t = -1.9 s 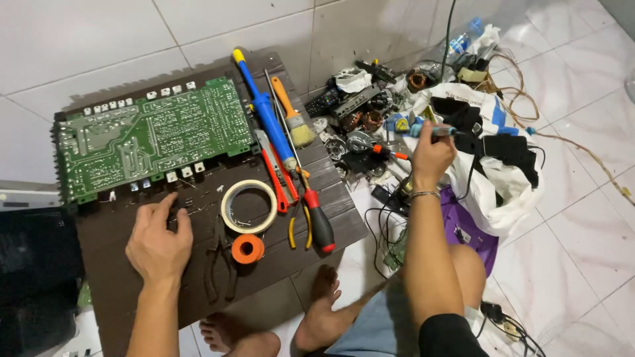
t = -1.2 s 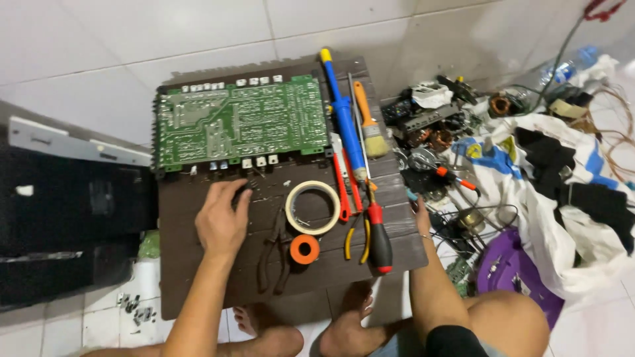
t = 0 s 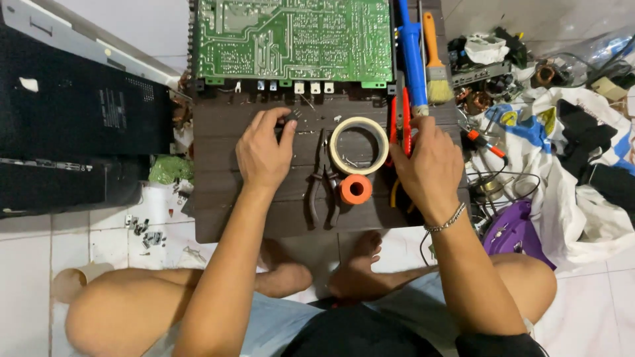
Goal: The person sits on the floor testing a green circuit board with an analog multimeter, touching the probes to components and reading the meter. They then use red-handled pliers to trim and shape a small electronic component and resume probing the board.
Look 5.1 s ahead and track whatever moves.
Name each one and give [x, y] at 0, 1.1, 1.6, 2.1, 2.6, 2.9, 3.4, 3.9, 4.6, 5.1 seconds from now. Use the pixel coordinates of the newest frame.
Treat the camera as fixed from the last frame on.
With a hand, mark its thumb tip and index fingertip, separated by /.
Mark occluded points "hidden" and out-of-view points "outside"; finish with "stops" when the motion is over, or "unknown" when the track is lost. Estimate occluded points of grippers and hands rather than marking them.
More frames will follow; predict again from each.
small black electronic component: [287, 119] [313, 66] [330, 44] [330, 48] [325, 46] [329, 50] stops
red utility knife: [400, 117] [406, 60] [391, 43] [371, 37] [360, 50] [380, 36] [370, 46] [378, 41] [377, 42] [366, 51]
left hand: [293, 123]/[287, 115] [313, 68]/[306, 56] [331, 38]/[326, 32] [334, 48]/[321, 39] [329, 48]/[326, 42] [332, 47]/[329, 43] [336, 47]/[332, 44] [336, 50]/[331, 45] [332, 46]/[328, 40] [334, 47]/[330, 40]
right hand: [392, 149]/[414, 127] [419, 35]/[406, 10] [380, 48]/[384, 10] [359, 40]/[360, 8] [355, 51]/[351, 26] [377, 31]/[374, 8] [367, 46]/[364, 25] [374, 38]/[371, 14] [372, 40]/[370, 14] [360, 50]/[357, 29]

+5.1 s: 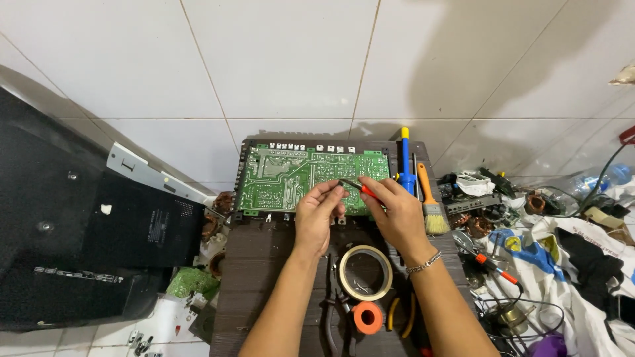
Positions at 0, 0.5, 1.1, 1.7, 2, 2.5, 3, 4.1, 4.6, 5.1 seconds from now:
small black electronic component: [340, 183] [343, 184] [342, 189] [340, 191] [339, 189] [340, 189] [334, 186] [303, 245] [297, 250] [297, 250]
red utility knife: [367, 191] [366, 191] [368, 193] [367, 192] [367, 196] [369, 196] [402, 181] [419, 224] stops
left hand: [342, 189]/[339, 183] [341, 189]/[344, 186] [345, 193]/[345, 192] [342, 195]/[343, 196] [341, 194]/[343, 194] [342, 193]/[344, 192] [334, 189]/[335, 186] [291, 252]/[303, 243] [141, 250]/[152, 241] [196, 331]/[175, 322]
right hand: [361, 194]/[358, 181] [363, 194]/[358, 182] [365, 196]/[358, 182] [366, 196]/[361, 185] [363, 200]/[359, 187] [365, 199]/[360, 185] [395, 182]/[392, 166] [428, 193]/[434, 193] unknown

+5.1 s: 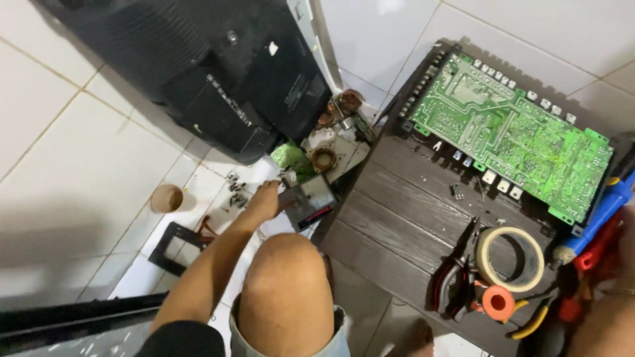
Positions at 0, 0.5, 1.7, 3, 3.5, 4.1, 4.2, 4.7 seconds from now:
gray analog multimeter: [309, 199] [307, 201] [296, 188] [290, 143] [448, 150] [437, 161] [434, 162] [428, 165]
red test probe: [316, 214] [316, 213] [309, 195] [306, 150] [467, 159] [473, 152] [464, 151] [470, 196]
black test probe: hidden hidden hidden hidden hidden [480, 151] [475, 153] [467, 154]
left hand: [292, 200]/[276, 182] [292, 202]/[282, 199] [276, 187]/[272, 185] [305, 174]/[269, 118] [465, 198]/[418, 99] [427, 135]/[395, 138] [421, 139]/[394, 144] [421, 142]/[392, 143]
right hand: [631, 205]/[615, 205] [623, 206]/[631, 216] [624, 207]/[611, 209] outside [479, 166]/[472, 152] [460, 192]/[460, 179] [447, 188]/[454, 178] [517, 195]/[501, 212]

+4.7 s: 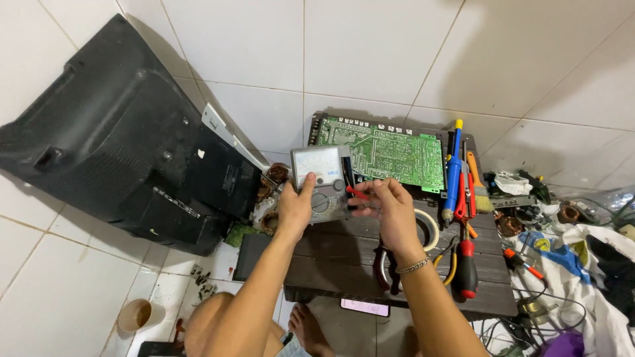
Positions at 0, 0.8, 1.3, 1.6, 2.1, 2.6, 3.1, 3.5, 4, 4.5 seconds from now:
gray analog multimeter: [321, 183] [310, 175] [321, 176] [320, 175] [322, 177] [323, 177] [325, 175] [316, 169] stops
red test probe: [358, 193] [433, 178] [372, 182] [361, 178] [354, 180] [354, 182] [351, 184] [354, 181] [351, 182] [348, 182]
left hand: [315, 173]/[305, 182] [299, 162]/[288, 174] [312, 167]/[297, 175] [315, 169]/[301, 174] [322, 172]/[306, 179] [323, 172]/[306, 178] [329, 172]/[308, 179] [314, 163]/[297, 172] stops
right hand: [379, 181]/[377, 194] [417, 200]/[422, 186] [358, 188]/[365, 176] [351, 196]/[357, 174] [354, 190]/[358, 175] [351, 191]/[356, 166] [347, 193]/[351, 182] [357, 186]/[353, 181] [356, 189]/[354, 189] [351, 187]/[351, 181]

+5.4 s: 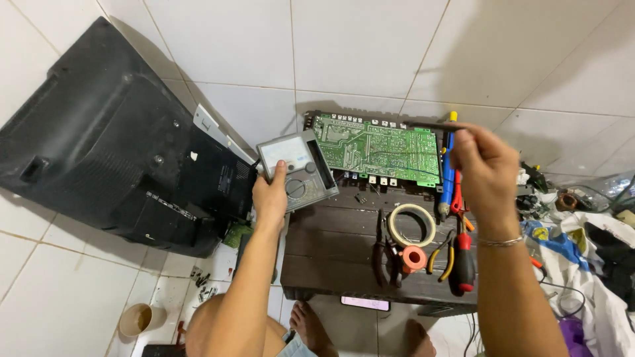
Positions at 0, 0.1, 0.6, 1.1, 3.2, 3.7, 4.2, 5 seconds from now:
gray analog multimeter: [298, 171] [304, 176] [310, 198] [308, 212] [321, 201] [318, 209] [323, 201] [321, 213]
black test probe: [440, 127] [503, 98] [548, 152] [477, 201] hidden hidden hidden [498, 302]
left hand: [283, 159]/[275, 171] [285, 168]/[288, 180] [293, 187]/[291, 203] [300, 200]/[287, 211] [327, 214]/[316, 194] [327, 222]/[314, 203] [327, 211]/[317, 193] [400, 316]/[387, 275]
right hand: [463, 133]/[445, 128] [507, 124]/[499, 116] [530, 153]/[533, 154] [461, 197]/[452, 192] unknown

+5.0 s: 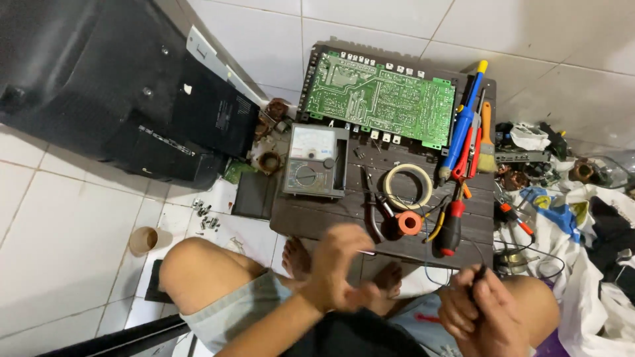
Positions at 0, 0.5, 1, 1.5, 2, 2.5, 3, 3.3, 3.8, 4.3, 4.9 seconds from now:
red test probe: [428, 318] [336, 314] [247, 311] [359, 342] [344, 307] [335, 275] [332, 256] [290, 235] [275, 191] [281, 201] [276, 195]
black test probe: [478, 279] [394, 259] [515, 215] [354, 282] [359, 280] [358, 261] [342, 237] [319, 175] [302, 169] [299, 171] [309, 172]
left hand: [377, 284]/[370, 243] [377, 315]/[374, 308] [258, 289]/[266, 299] [370, 347]/[371, 344] [372, 297]/[351, 278] [340, 255]/[343, 238] [331, 239]/[335, 231] [304, 217]/[301, 209] [282, 190]/[281, 178] [286, 191]/[284, 186] [293, 197]/[284, 178]
right hand: [481, 285]/[457, 278] [393, 260]/[380, 259] [504, 211]/[499, 200] [360, 289]/[345, 279] [366, 286]/[360, 278] [389, 278]/[382, 251] [344, 233]/[343, 230] [314, 182]/[313, 176] [300, 180]/[311, 171] [300, 178]/[311, 172] [310, 186]/[307, 170]

